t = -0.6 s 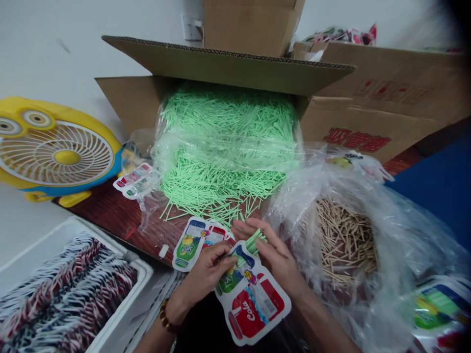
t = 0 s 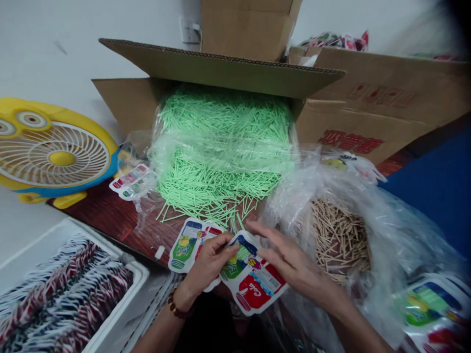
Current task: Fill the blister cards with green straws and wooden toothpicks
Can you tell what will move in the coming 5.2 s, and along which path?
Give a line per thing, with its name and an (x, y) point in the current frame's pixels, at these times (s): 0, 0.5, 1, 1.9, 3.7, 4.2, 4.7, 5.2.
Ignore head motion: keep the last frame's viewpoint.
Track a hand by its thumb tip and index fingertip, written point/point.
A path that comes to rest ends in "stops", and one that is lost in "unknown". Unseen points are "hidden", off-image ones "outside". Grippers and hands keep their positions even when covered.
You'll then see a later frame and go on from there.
green and red cola-print pouch: (249, 274) (264, 256) (280, 270) (316, 322) (300, 302) (300, 303) (302, 307) (314, 322)
bunch of tan wooden sticks: hidden hidden hidden hidden (347, 259) (351, 270) (355, 271) (391, 272)
left hand: (239, 246)/(240, 251) (258, 249)/(258, 245) (279, 267)/(277, 259) (324, 307)/(315, 313) (308, 290)/(297, 288) (308, 292)/(299, 292) (313, 296)/(301, 294) (323, 308)/(314, 306)
right hand: (258, 256)/(249, 229) (275, 252)/(273, 252) (296, 262)/(299, 273) (324, 293)/(326, 303) (345, 261)/(342, 253) (349, 270)/(344, 264) (357, 268)/(348, 263) (406, 266)/(401, 260)

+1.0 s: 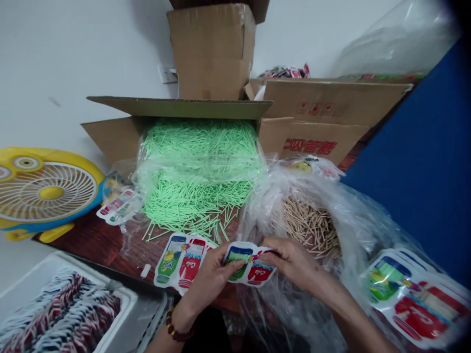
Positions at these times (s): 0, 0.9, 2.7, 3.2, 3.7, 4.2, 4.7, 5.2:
green and red cola-print pouch: (248, 264) (281, 306) (269, 291) (268, 292) (269, 295) (279, 306) (288, 318) (287, 321)
bunch of tan wooden sticks: hidden hidden (313, 248) (317, 257) (321, 258) (338, 250) (325, 261) (315, 266)
left hand: (245, 261)/(246, 255) (286, 291)/(281, 299) (274, 279)/(268, 280) (274, 281)/(269, 283) (277, 283)/(270, 285) (285, 291)/(281, 292) (291, 301)/(291, 300) (291, 301)/(291, 296)
right hand: (261, 255)/(266, 264) (286, 279)/(292, 289) (310, 250)/(309, 243) (315, 258)/(312, 254) (320, 254)/(315, 252) (346, 242)/(344, 239) (334, 251)/(330, 247) (320, 260)/(317, 254)

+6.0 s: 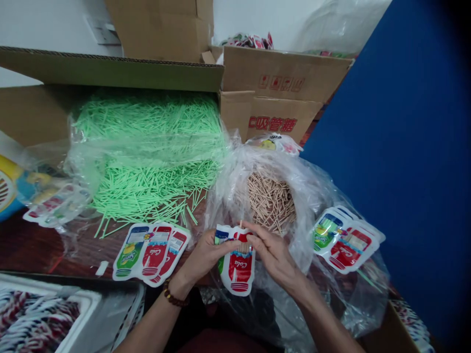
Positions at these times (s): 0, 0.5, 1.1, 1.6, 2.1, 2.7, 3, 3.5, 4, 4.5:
green and red cola-print pouch: (235, 259) (239, 245) (233, 248) (234, 249) (233, 245) (242, 246) (286, 243) (303, 238) (324, 231) (324, 231)
bunch of tan wooden sticks: (242, 242) (250, 237) (244, 238) (245, 240) (244, 235) (256, 236) (320, 245) hidden hidden hidden
left hand: (242, 244)/(245, 243) (241, 248)/(236, 244) (235, 237)/(232, 237) (240, 242)/(237, 240) (242, 241)/(239, 238) (248, 245)/(245, 238) (256, 246)/(257, 231) (238, 241)/(241, 236) (138, 243)/(135, 236) (135, 246)/(130, 238)
right hand: (253, 237)/(244, 224) (243, 252)/(240, 238) (244, 250)/(240, 235) (243, 248)/(242, 237) (249, 243)/(252, 244) (253, 243)/(251, 234) (316, 249)/(315, 241) unknown

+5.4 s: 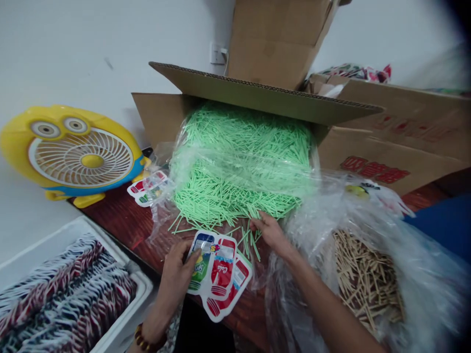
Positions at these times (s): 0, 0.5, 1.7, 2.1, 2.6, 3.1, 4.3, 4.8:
green and red cola-print pouch: (213, 265) (213, 261) (247, 278) (256, 311) (234, 300) (258, 340) outside outside
bunch of green straws: (255, 215) (258, 221) (256, 239) (259, 240) (265, 247) (270, 271) (333, 335) hidden
left hand: (200, 250)/(200, 248) (203, 250)/(201, 243) (242, 256)/(249, 258) (255, 270)/(254, 273) (227, 270)/(226, 268) (255, 288)/(253, 286) (295, 331)/(286, 335) (307, 340)/(302, 319)
right hand: (254, 218)/(251, 223) (256, 226)/(252, 229) (256, 249)/(251, 249) (259, 247)/(252, 246) (263, 250)/(260, 253) (267, 277)/(269, 284) (346, 352)/(316, 300) (339, 346)/(331, 350)

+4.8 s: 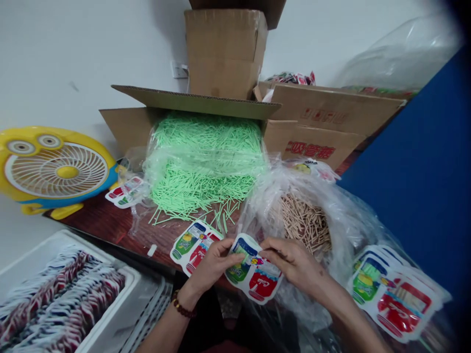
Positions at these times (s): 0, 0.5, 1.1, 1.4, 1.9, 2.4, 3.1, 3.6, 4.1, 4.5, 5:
green and red cola-print pouch: (253, 270) (253, 257) (259, 261) (264, 267) (263, 269) (260, 280) (262, 309) (261, 311) (255, 305) stops
left hand: (245, 256)/(246, 250) (251, 251)/(248, 253) (258, 262)/(256, 251) (255, 260)/(258, 259) (253, 264)/(254, 263) (263, 269)/(258, 257) (271, 293)/(270, 298) (268, 291)/(264, 297) (264, 286)/(258, 288) stops
right hand: (262, 253)/(261, 259) (263, 247)/(262, 250) (267, 246)/(265, 249) (268, 247)/(268, 251) (268, 249)/(268, 253) (268, 257)/(269, 261) (280, 268)/(282, 280) (293, 231)/(294, 228) (294, 232)/(296, 231) (308, 234)/(308, 241) (310, 234)/(306, 237)

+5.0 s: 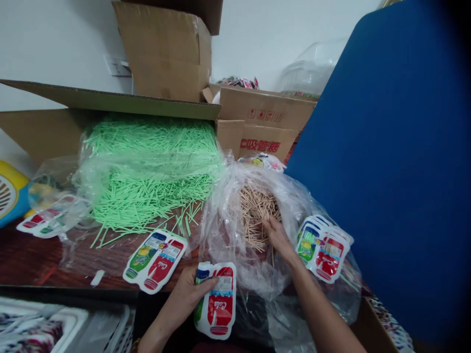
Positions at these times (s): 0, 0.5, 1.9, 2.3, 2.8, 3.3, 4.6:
green and red cola-print pouch: (216, 299) (217, 297) (216, 301) (227, 299) (235, 304) (240, 307) (237, 296)
bunch of tan wooden sticks: hidden (268, 225) hidden (277, 239) (272, 242) (257, 255) (255, 259)
left hand: (221, 279)/(220, 283) (221, 277)/(223, 279) (222, 282)/(221, 285) (232, 281)/(232, 286) (242, 287)/(242, 288) (243, 287)/(245, 280) (243, 281)/(244, 273)
right hand: (262, 220)/(261, 223) (264, 229)/(259, 228) unknown

